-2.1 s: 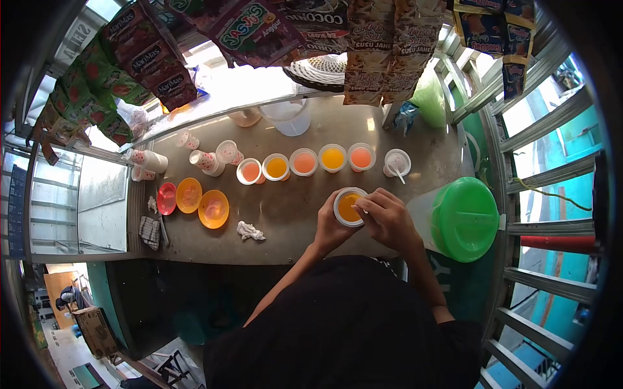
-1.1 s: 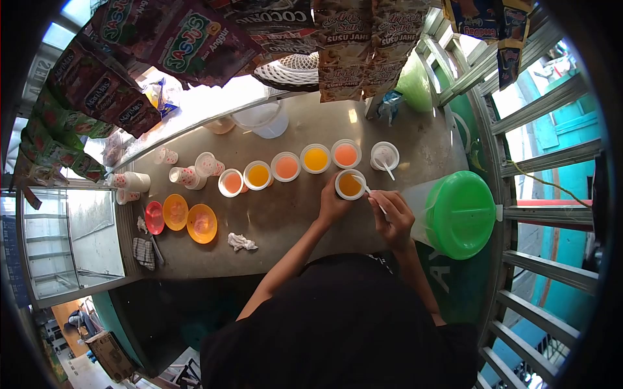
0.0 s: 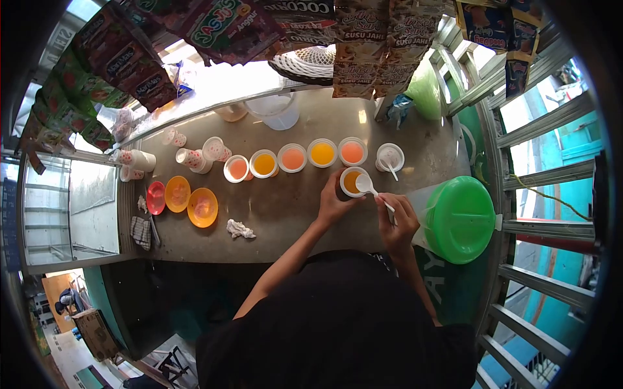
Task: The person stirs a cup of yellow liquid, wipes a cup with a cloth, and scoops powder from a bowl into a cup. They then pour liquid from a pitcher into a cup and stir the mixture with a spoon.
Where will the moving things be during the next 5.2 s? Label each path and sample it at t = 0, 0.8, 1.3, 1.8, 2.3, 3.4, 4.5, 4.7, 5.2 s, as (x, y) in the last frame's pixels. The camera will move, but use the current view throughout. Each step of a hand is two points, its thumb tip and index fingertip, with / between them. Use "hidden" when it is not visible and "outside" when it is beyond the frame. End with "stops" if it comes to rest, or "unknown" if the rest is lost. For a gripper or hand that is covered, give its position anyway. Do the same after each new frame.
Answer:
white plastic spoon: (364, 194) (348, 202) (216, 147) (202, 156) stops
empty red polka-dot plastic cup: (187, 157) (187, 157) (187, 157) (187, 157) (178, 154) (211, 221) (221, 237) (208, 230) (210, 223)
crumpled white cloth: (239, 230) (239, 230) (239, 230) (239, 230) (239, 230) (243, 225) (222, 215) (217, 223) (204, 219)
left hand: (363, 195)/(348, 170) (339, 211)/(323, 194) (224, 234)/(215, 229) (181, 166)/(171, 156) (177, 159)/(170, 148) (200, 214)/(205, 198) (208, 229)/(221, 213) (188, 220)/(207, 201) (183, 206)/(209, 193)

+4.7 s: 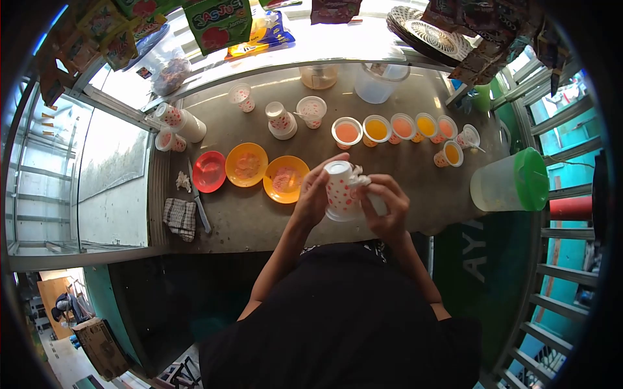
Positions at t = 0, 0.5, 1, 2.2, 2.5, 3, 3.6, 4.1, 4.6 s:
empty red polka-dot plastic cup: (342, 191) (338, 184) (352, 172) (339, 180) (347, 192) (341, 185) (343, 185) (343, 184) (355, 210)
crumpled white cloth: (358, 180) (347, 173) (369, 182) (347, 195) (369, 178) (354, 193) (348, 194) (354, 194) (361, 186)
left hand: (325, 173)/(343, 154) (310, 158)/(341, 147) (334, 162)/(351, 159) (323, 173)/(347, 167) (331, 191)/(350, 172) (328, 184)/(344, 167) (331, 178)/(344, 166) (328, 173)/(353, 169) (353, 197)/(365, 176)
right hand: (359, 194)/(363, 188) (344, 210)/(355, 179) (368, 194)/(373, 192) (360, 218)/(356, 202) (371, 200)/(370, 180) (358, 188)/(367, 188) (358, 196)/(360, 189) (358, 209)/(360, 203) (377, 190)/(380, 184)

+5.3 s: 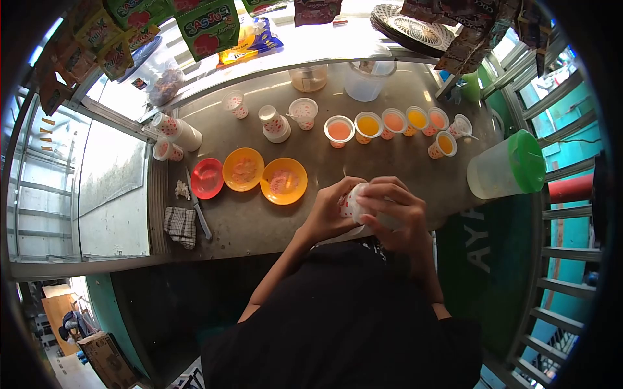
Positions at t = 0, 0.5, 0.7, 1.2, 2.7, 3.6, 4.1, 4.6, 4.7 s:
empty red polka-dot plastic cup: (353, 204) (351, 192) (330, 171) (331, 168) (340, 172) (333, 180) (332, 175) (313, 170) (324, 174)
crumpled white cloth: (360, 200) (384, 181) (389, 182) (338, 183) hidden hidden hidden (323, 205) (342, 208)
left hand: (368, 217)/(365, 186) (358, 197)/(358, 166) (309, 152)/(336, 149) (319, 150)/(332, 150) (327, 165)/(333, 141) (327, 164)/(334, 153) (319, 156)/(333, 143) (309, 156)/(314, 145) (318, 160)/(325, 151)
right hand: (364, 214)/(363, 204) (392, 184)/(396, 172) (395, 182)/(401, 174) (332, 222)/(329, 195) (340, 216)/(334, 182) (350, 225)/(328, 192) (337, 230)/(328, 190) (321, 228)/(315, 192) (327, 217)/(319, 199)

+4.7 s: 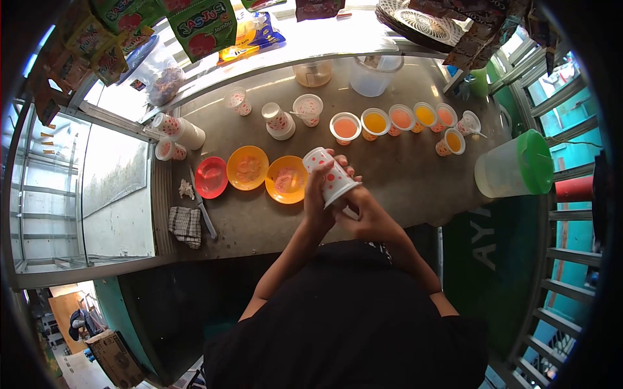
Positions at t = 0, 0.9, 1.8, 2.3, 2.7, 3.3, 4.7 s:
empty red polka-dot plastic cup: (330, 176) (329, 175) (333, 183) (358, 180) (318, 173) (344, 188) (339, 186)
crumpled white cloth: (349, 211) hidden hidden hidden hidden (358, 221) (359, 195)
left hand: (323, 162)/(331, 152) (319, 156)/(331, 154) (324, 177)/(326, 141) (335, 179)/(328, 130) (302, 149)/(316, 145) (333, 162)/(341, 152) (321, 163)/(342, 154)
right hand: (333, 220)/(325, 201) (333, 221)/(325, 194) (356, 229)/(335, 180) (388, 208)/(359, 178) (345, 232)/(330, 193) (337, 232)/(340, 187) (346, 221)/(357, 201)

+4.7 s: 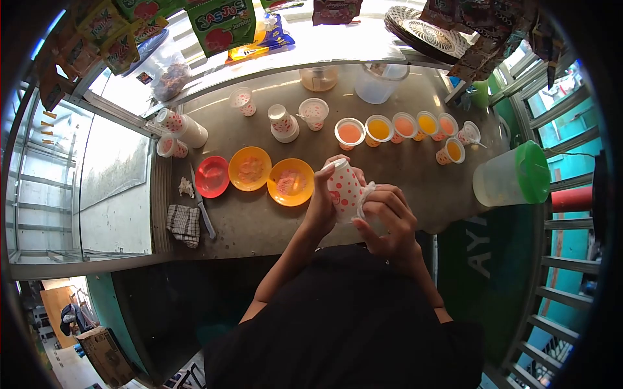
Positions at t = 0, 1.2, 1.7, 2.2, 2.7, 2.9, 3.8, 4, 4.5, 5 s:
empty red polka-dot plastic cup: (345, 190) (344, 192) (340, 180) (316, 164) (306, 178) (309, 180) (372, 170) (377, 166) (387, 173) (398, 179)
crumpled white cloth: (365, 198) (355, 211) (355, 210) (368, 193) (360, 173) (361, 179) (392, 159) (399, 160) (411, 157) (409, 171)
left hand: (328, 166)/(349, 159) (332, 163)/(349, 155) (305, 154)/(341, 148) (287, 172)/(301, 156) (280, 186)/(289, 172) (283, 189)/(294, 174) (373, 194)/(378, 170) (387, 194)/(391, 158) (404, 183)/(400, 171) (421, 182)/(380, 153)
right hand: (352, 224)/(363, 204) (347, 241)/(357, 224) (370, 206)/(376, 198) (373, 199)/(379, 189) (352, 188)/(349, 177) (365, 178)/(369, 164) (394, 160)/(393, 154) (400, 162)/(399, 155) (409, 163)/(410, 157) (409, 171)/(413, 168)

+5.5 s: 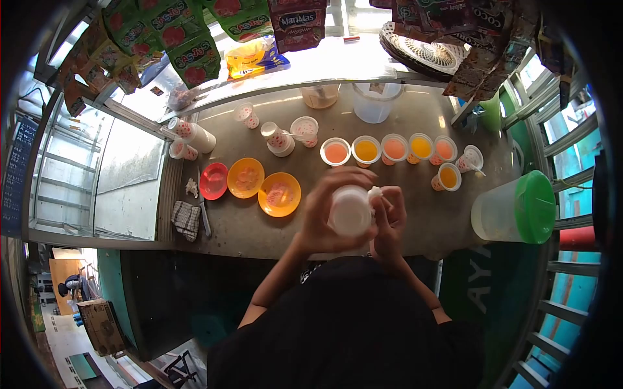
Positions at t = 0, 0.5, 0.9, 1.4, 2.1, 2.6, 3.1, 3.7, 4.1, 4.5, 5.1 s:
empty red polka-dot plastic cup: (350, 209) (352, 229) (349, 194) (330, 195) (318, 181) (318, 181) (314, 189) (316, 199) (335, 206) (327, 210) (332, 221)
crumpled white cloth: (376, 196) (365, 195) (373, 198) (349, 225) hidden hidden hidden hidden (330, 217) (343, 237) (348, 201)
left hand: (374, 221)/(363, 181) (357, 255)/(361, 249) (348, 189)/(329, 161) (309, 173)/(330, 176) (303, 173)/(315, 160) (298, 178)/(313, 160) (301, 184)/(311, 164) (294, 186)/(312, 175) (307, 178)/(344, 186) (289, 200)/(331, 191) (328, 206)/(338, 184)
right hand: (373, 199)/(373, 195) (376, 194)/(378, 192) (379, 185)/(381, 186) (343, 215)/(345, 206) (334, 231)/(327, 197) (324, 233)/(325, 199) (316, 243)/(327, 204) (364, 222)/(332, 227) (338, 231)/(337, 223) (337, 249)/(336, 243) (350, 218)/(351, 210)

